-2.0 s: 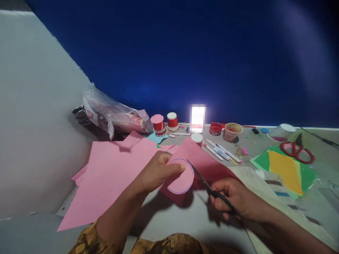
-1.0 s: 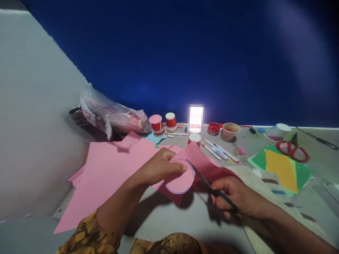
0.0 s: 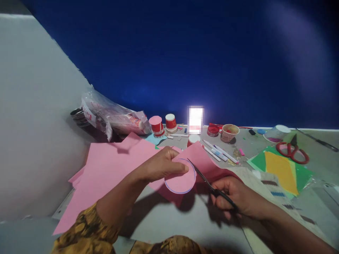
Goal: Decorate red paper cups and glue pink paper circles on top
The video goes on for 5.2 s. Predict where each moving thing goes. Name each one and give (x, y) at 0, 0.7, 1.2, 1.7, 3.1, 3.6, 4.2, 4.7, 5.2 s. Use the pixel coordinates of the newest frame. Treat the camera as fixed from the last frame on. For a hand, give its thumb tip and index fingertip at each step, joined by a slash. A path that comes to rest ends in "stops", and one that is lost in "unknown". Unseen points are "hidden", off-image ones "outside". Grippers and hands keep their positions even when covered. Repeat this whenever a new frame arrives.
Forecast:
pink paper circle: (180, 176) (184, 165) (189, 165) (186, 166) (190, 159) (196, 150) (190, 151) (189, 151) (183, 154)
black-handled scissors: (212, 189) (220, 186) (221, 186) (218, 186) (212, 173) (213, 170) (211, 169) (211, 168) (203, 175)
pink paper sheet with cut edge: (204, 167) (215, 166) (217, 166) (213, 161) (217, 156) (217, 154) (214, 156) (214, 157) (207, 163)
left hand: (189, 171)/(177, 174) (200, 162)/(190, 165) (205, 165)/(195, 165) (202, 165)/(190, 164) (200, 151)/(191, 153) (205, 154)/(199, 156) (198, 150)/(195, 155) (195, 150)/(193, 153) (192, 148)/(190, 151)
right hand: (208, 204)/(216, 206) (221, 202)/(223, 209) (218, 202)/(223, 208) (218, 199)/(223, 208) (214, 182)/(212, 192) (219, 175)/(205, 185) (216, 176)/(204, 186) (212, 175)/(207, 188) (197, 183)/(202, 190)

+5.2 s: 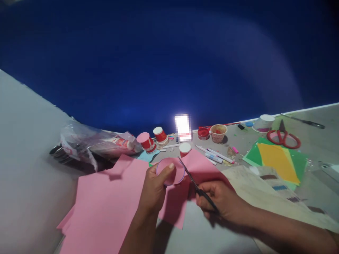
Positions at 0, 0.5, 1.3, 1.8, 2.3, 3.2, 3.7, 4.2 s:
pink paper circle: (171, 171) (172, 172) (172, 173) (170, 173) (170, 172) (170, 175) (168, 181) (166, 182)
left hand: (177, 163)/(178, 166) (176, 162)/(175, 166) (177, 162)/(178, 163) (177, 164)/(178, 161) (176, 163)/(176, 162) (177, 166)/(177, 167) (173, 168)/(174, 176) (171, 171)/(170, 180)
right hand: (191, 202)/(199, 206) (190, 209)/(199, 210) (191, 202)/(204, 206) (193, 204)/(205, 206) (195, 206)/(205, 207) (195, 206)/(205, 209) (194, 211)/(204, 213) (196, 216)/(207, 215)

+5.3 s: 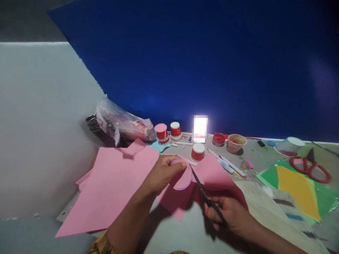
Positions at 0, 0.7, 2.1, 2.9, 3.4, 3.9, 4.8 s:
pink paper circle: (180, 174) (179, 179) (175, 189) (176, 207) (157, 177) (165, 159) (179, 160)
black-handled scissors: (206, 196) (206, 199) (205, 207) (207, 203) (206, 232) (204, 188) (212, 179)
pink paper sheet with cut edge: (213, 178) (213, 180) (210, 186) (213, 196) (197, 171) hidden hidden
left hand: (187, 165)/(184, 173) (186, 169)/(170, 175) (185, 180)/(168, 185) (186, 204)/(183, 216) (163, 167)/(160, 178) (168, 151)/(166, 156) (180, 155)/(180, 154)
right hand: (200, 213)/(209, 217) (202, 217)/(210, 220) (200, 225)/(212, 230) (203, 219)/(213, 233) outside (202, 200)/(210, 202) (214, 186)/(219, 188)

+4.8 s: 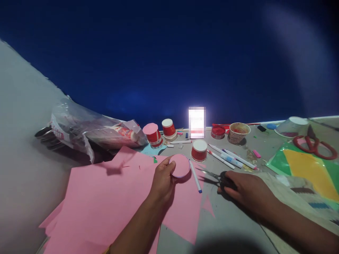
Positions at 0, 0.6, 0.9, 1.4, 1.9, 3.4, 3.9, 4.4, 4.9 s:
pink paper circle: (180, 166) (177, 162) (181, 164) (201, 181) (214, 191) stops
black-handled scissors: (220, 179) (221, 176) (225, 178) (228, 186) (234, 189) stops
left hand: (180, 160)/(179, 157) (174, 158)/(175, 154) (181, 165)/(180, 154) (202, 180)/(200, 164) (218, 190)/(211, 173) (220, 196)/(213, 186) (219, 195)/(213, 187) (219, 193)/(213, 189) (220, 194)/(214, 192)
right hand: (225, 186)/(230, 187) (226, 182)/(228, 179) (230, 183)/(233, 184) (221, 180)/(223, 183) (217, 191)/(224, 189) (219, 191)/(215, 181) (218, 191)/(218, 190) stops

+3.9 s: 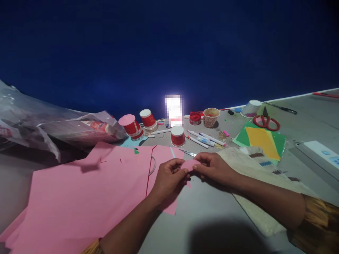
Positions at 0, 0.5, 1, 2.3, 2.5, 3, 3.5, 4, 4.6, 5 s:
pink paper circle: (190, 166) (191, 166) (191, 167) (190, 169) (190, 168) (190, 170) (192, 169) (189, 169) (188, 165) (179, 162)
left hand: (192, 171)/(188, 166) (192, 169)/(189, 168) (193, 170)/(189, 170) (198, 172)/(192, 176) (197, 172)/(192, 177) (193, 180)/(193, 177) (194, 180)/(193, 175) (189, 178)/(189, 176) (189, 168)/(188, 166) (181, 164)/(178, 167)
right hand: (191, 168)/(192, 168) (192, 168)/(192, 168) (192, 168)/(192, 168) (192, 172)/(191, 172) (192, 174)/(189, 172) (194, 176)/(185, 169) (195, 177)/(186, 165) (197, 174)/(191, 165) (199, 164)/(195, 167) (202, 159)/(195, 157)

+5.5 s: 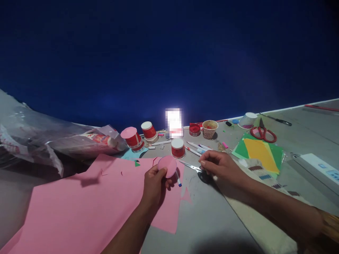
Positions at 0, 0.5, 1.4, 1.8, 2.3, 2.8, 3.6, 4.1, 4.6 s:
pink paper circle: (167, 167) (164, 162) (155, 158) (162, 160) (156, 159) (153, 157) (150, 158) (154, 160) (147, 158)
left hand: (169, 167)/(168, 172) (164, 163)/(161, 166) (156, 159)/(154, 158) (164, 162)/(161, 160) (158, 160)/(154, 158) (156, 159)/(149, 159) (154, 159)/(148, 159) (156, 160)/(149, 167) (150, 160)/(147, 161)
right hand: (201, 161)/(202, 164) (183, 186)/(189, 190) (174, 186)/(177, 175) (175, 181)/(181, 183) (174, 184)/(179, 185) (174, 182)/(179, 184) (175, 183)/(179, 185) (175, 183)/(180, 185) (173, 183)/(177, 175)

